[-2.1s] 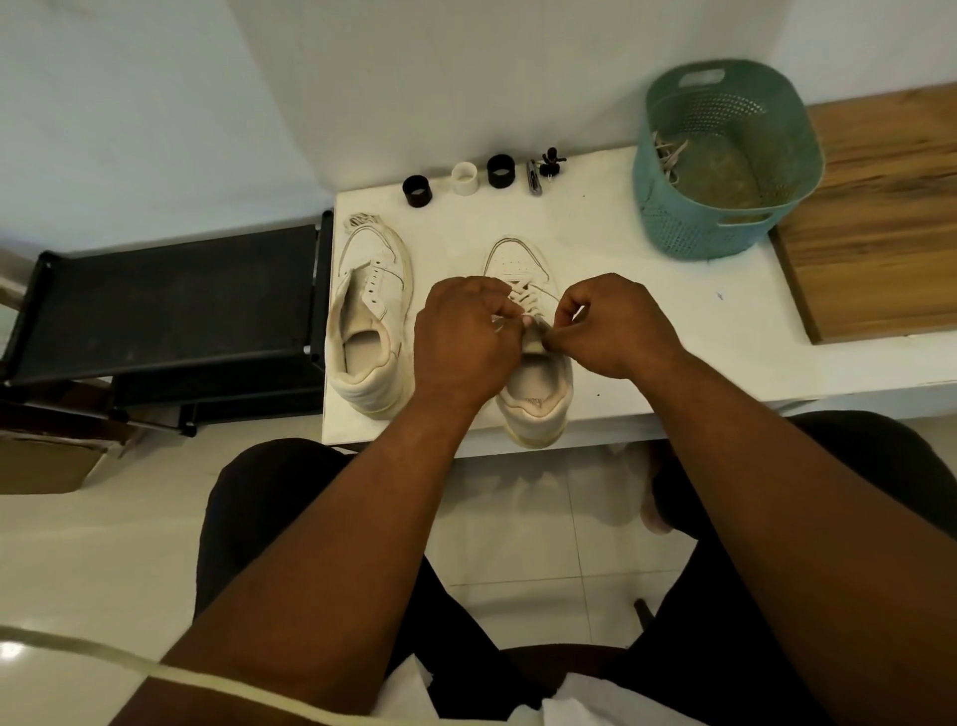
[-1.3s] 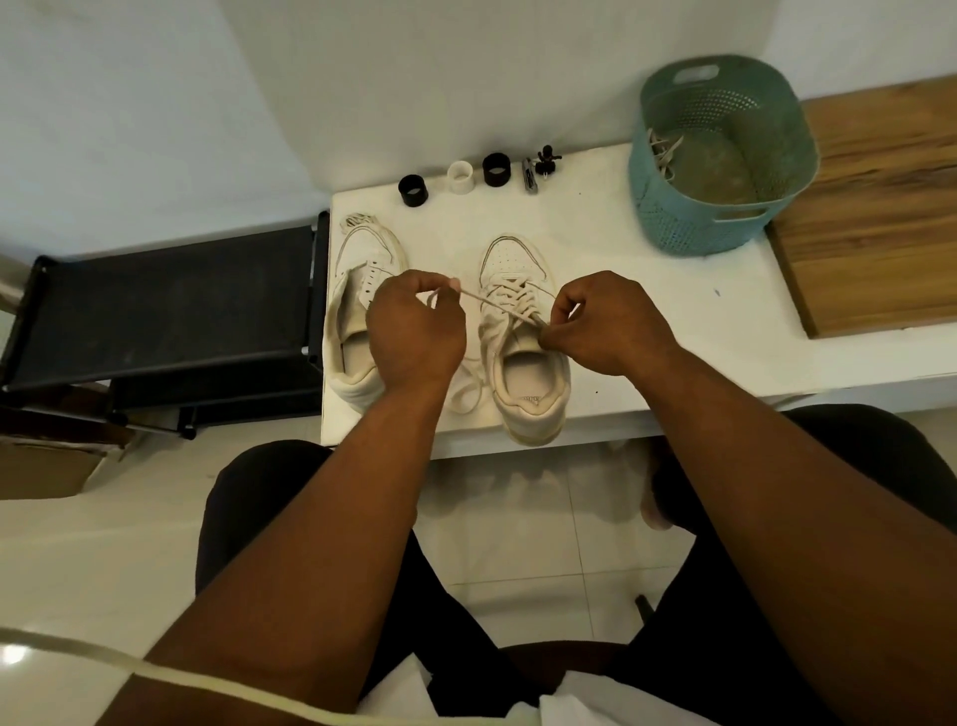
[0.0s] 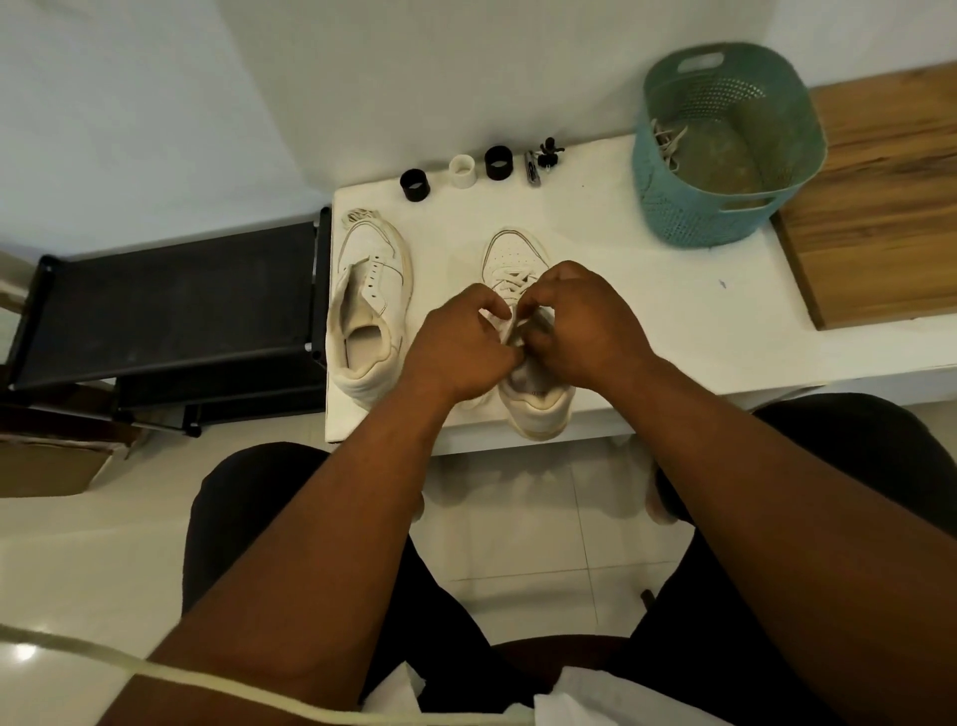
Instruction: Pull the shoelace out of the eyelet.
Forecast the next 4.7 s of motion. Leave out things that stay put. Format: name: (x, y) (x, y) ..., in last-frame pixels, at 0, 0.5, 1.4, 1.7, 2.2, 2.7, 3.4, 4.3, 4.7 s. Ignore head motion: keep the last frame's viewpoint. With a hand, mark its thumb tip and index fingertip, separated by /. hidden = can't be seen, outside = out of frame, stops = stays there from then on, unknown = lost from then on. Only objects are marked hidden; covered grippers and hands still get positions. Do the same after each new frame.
left hand: (520, 349)/(507, 319) (512, 331)/(493, 320) (518, 337)/(494, 323) (516, 332)/(494, 322) (517, 334)/(492, 323) (512, 335)/(488, 326) (518, 342)/(490, 327) (519, 343)/(491, 328) (525, 321)/(499, 323)
right hand: (527, 325)/(518, 312) (543, 303)/(540, 287) (545, 294)/(547, 294) (523, 330)/(524, 312) (517, 336)/(515, 328) (519, 332)/(517, 319) (531, 320)/(534, 317) (588, 277)/(594, 282) (528, 316)/(521, 287)

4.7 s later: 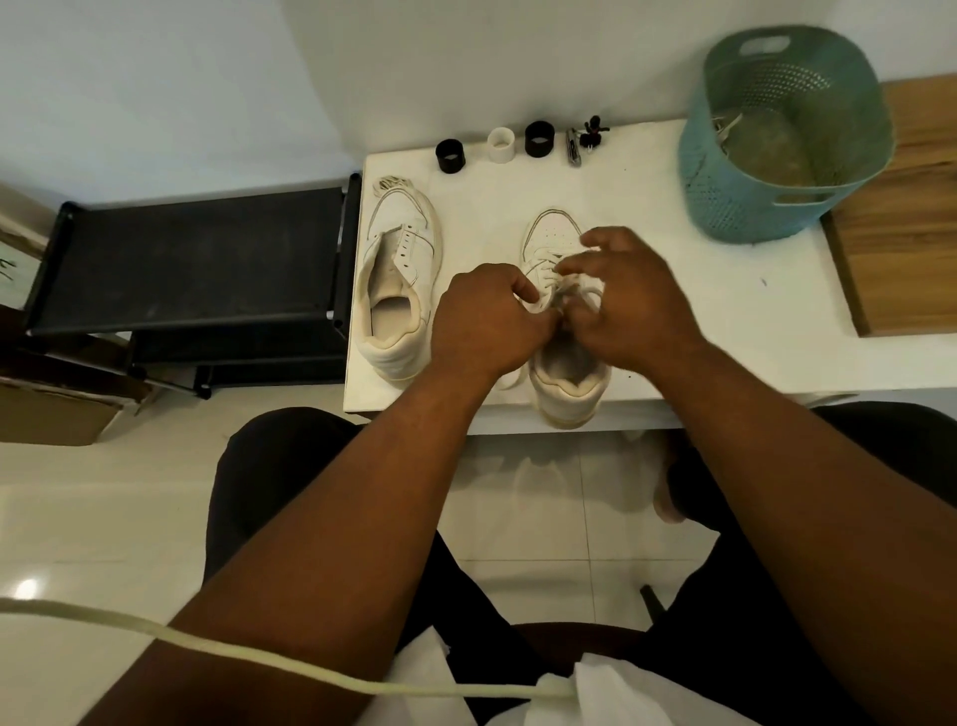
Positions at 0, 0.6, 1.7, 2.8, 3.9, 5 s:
white shoelace: (553, 278) (566, 290) (563, 293) (572, 288) (578, 287) (591, 284)
left hand: (563, 303)/(536, 303) (547, 317)/(524, 334) (560, 318)/(534, 328) (560, 330)/(534, 329) (566, 329)/(536, 327) (568, 327)/(544, 320)
right hand: (567, 298)/(560, 268) (589, 288)/(583, 281) (572, 296)/(576, 287) (596, 290)/(597, 257) (605, 268)/(611, 254) (641, 246)/(638, 255)

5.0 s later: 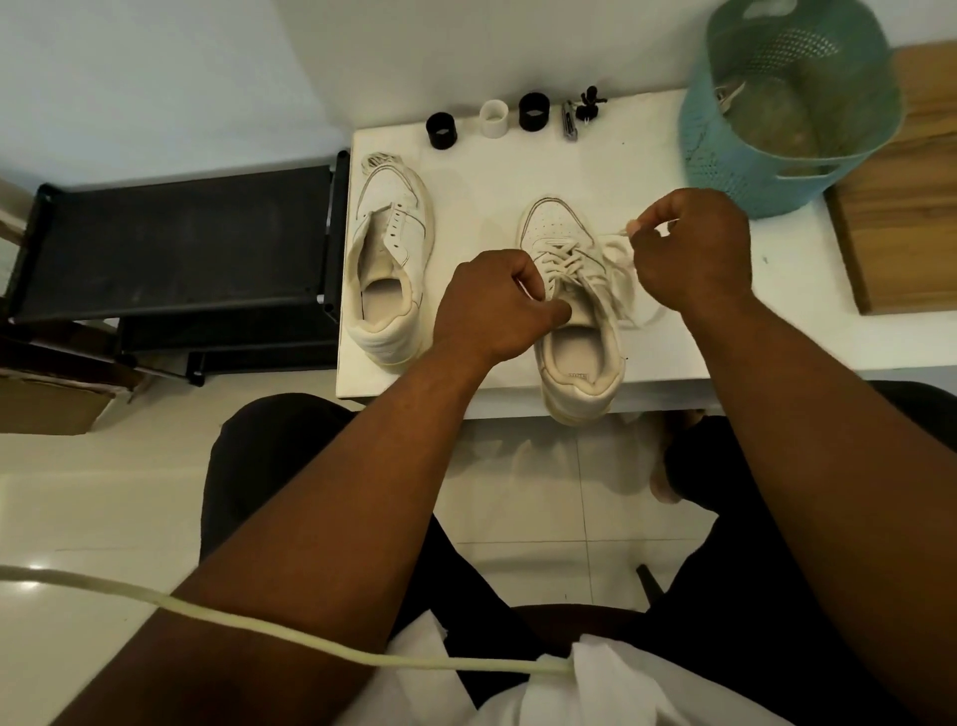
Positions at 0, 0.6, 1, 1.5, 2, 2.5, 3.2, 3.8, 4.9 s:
white laced sneaker: (571, 308) (576, 311) (576, 314) (571, 314) (574, 315) (574, 317) (569, 317) (567, 332) (568, 328)
white shoelace: (586, 262) (577, 269) (561, 265) (560, 266) (572, 272) (564, 279) (557, 268) (569, 290) (570, 287)
left hand: (563, 307)/(538, 301) (566, 276)/(566, 268) (561, 284)/(560, 243) (521, 247)/(528, 256) (567, 288)/(566, 284) (574, 300)/(574, 273) (558, 291)/(559, 253) (556, 320)/(563, 303) (550, 296)/(554, 296)
right hand: (638, 222)/(635, 232) (584, 298)/(604, 290) (586, 304)/(604, 291) (585, 305)/(609, 296) (586, 305)/(599, 296) (583, 304)/(597, 297) (569, 316)/(591, 302) (572, 347)/(590, 333) (583, 341)/(596, 327)

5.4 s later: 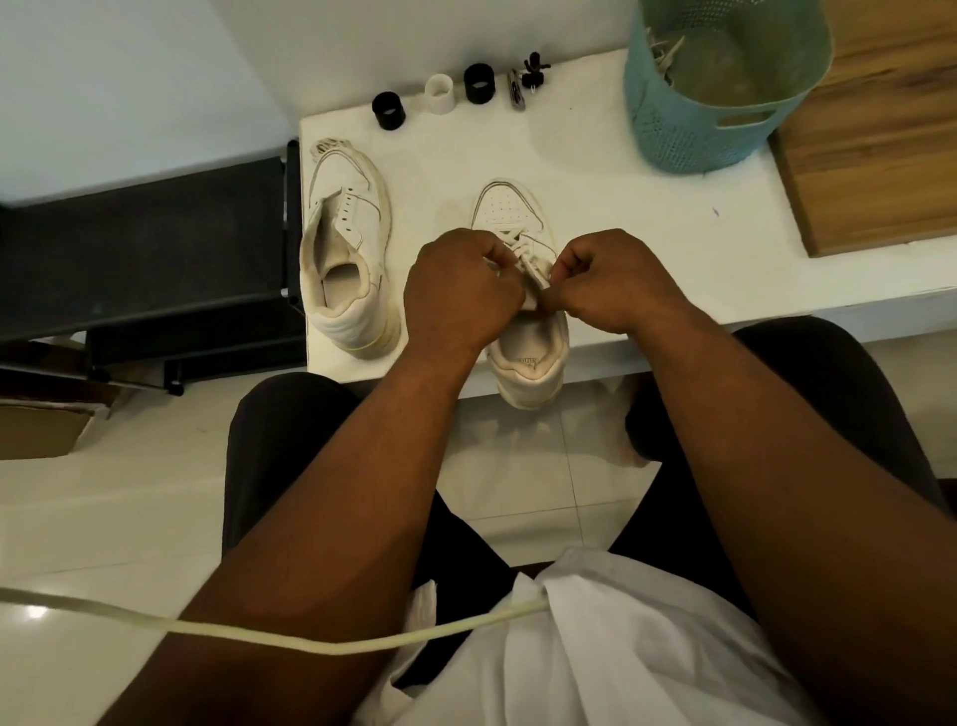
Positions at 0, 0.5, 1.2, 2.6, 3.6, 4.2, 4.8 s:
left hand: (513, 266)/(517, 262) (517, 265)/(519, 265) (499, 250)/(478, 199) (522, 290)/(505, 227) (526, 288)/(505, 230) (534, 287)/(512, 231) (529, 291)/(509, 224)
right hand: (539, 302)/(554, 291) (539, 302)/(556, 290) (535, 251)/(559, 254) (536, 241)/(538, 242) (527, 265)/(530, 247) (534, 258)/(536, 246) (545, 255)/(543, 243)

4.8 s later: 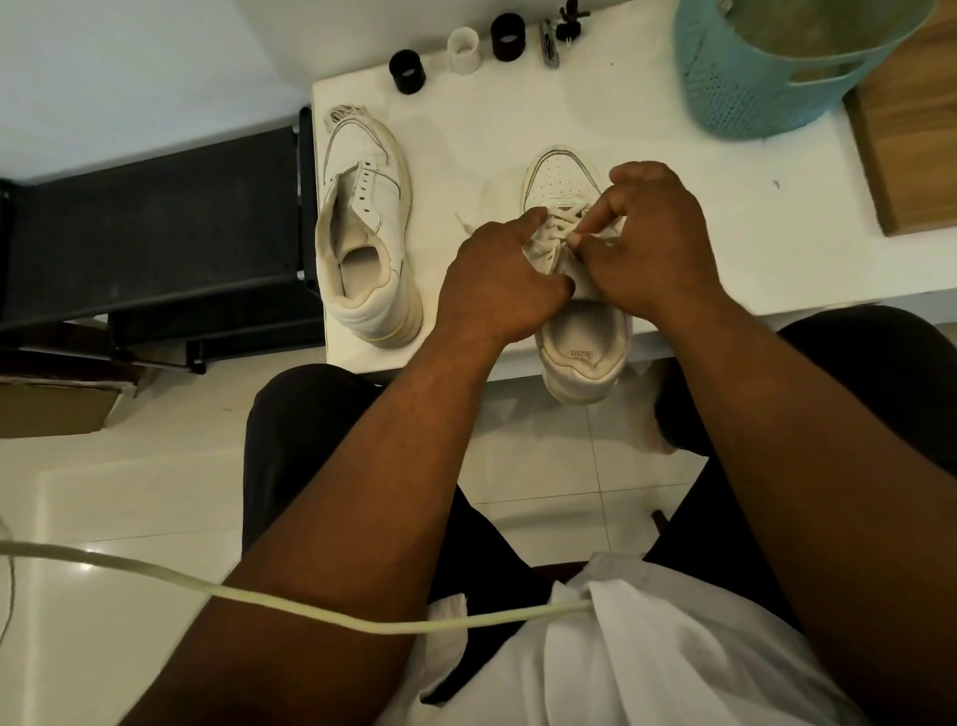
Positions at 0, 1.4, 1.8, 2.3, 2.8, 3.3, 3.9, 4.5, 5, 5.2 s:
white shoelace: (561, 228) (566, 229) (580, 227) (580, 227) (576, 224) (574, 223) (566, 224) (564, 217) (542, 223) (557, 234)
left hand: (564, 278)/(543, 201) (571, 275)/(547, 202) (570, 276)/(544, 199) (574, 268)/(550, 193) (555, 227)/(556, 221) (555, 237)/(556, 236) (563, 252)/(559, 237) (574, 253)/(567, 216) (500, 205)/(484, 183) (564, 249)/(563, 214)
right hand: (583, 237)/(581, 224) (586, 225)/(590, 213) (627, 187)/(637, 175) (636, 185)/(643, 174) (582, 249)/(599, 236) (583, 245)/(598, 235) (588, 244)/(599, 236) (589, 241)/(599, 233) (560, 263)/(583, 243) (570, 286)/(592, 258)

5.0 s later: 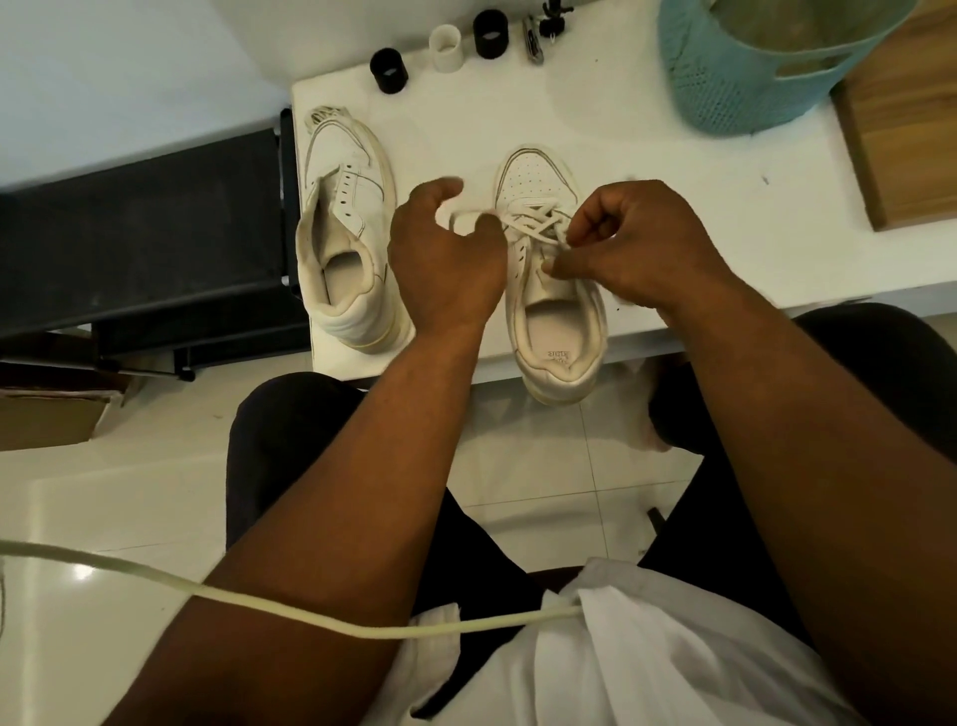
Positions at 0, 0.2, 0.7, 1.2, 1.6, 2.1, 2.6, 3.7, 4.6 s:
white shoelace: (526, 225) (543, 236) (533, 226) (544, 225) (553, 231) (526, 223) (543, 224) (537, 238) (556, 230)
left hand: (484, 207)/(466, 185) (549, 251)/(548, 215) (482, 217)/(488, 212) (509, 213)/(517, 216) (554, 248)/(547, 216) (481, 209)/(459, 192) (520, 232)/(526, 224) (546, 252)/(492, 155) (552, 253)/(504, 168)
right hand: (545, 266)/(569, 244) (557, 288)/(579, 260) (560, 291)/(586, 274) (562, 284)/(585, 275) (571, 277)/(584, 276) (560, 284)/(585, 276) (560, 281)/(583, 273) (551, 240)/(552, 236) (561, 233)/(562, 195)

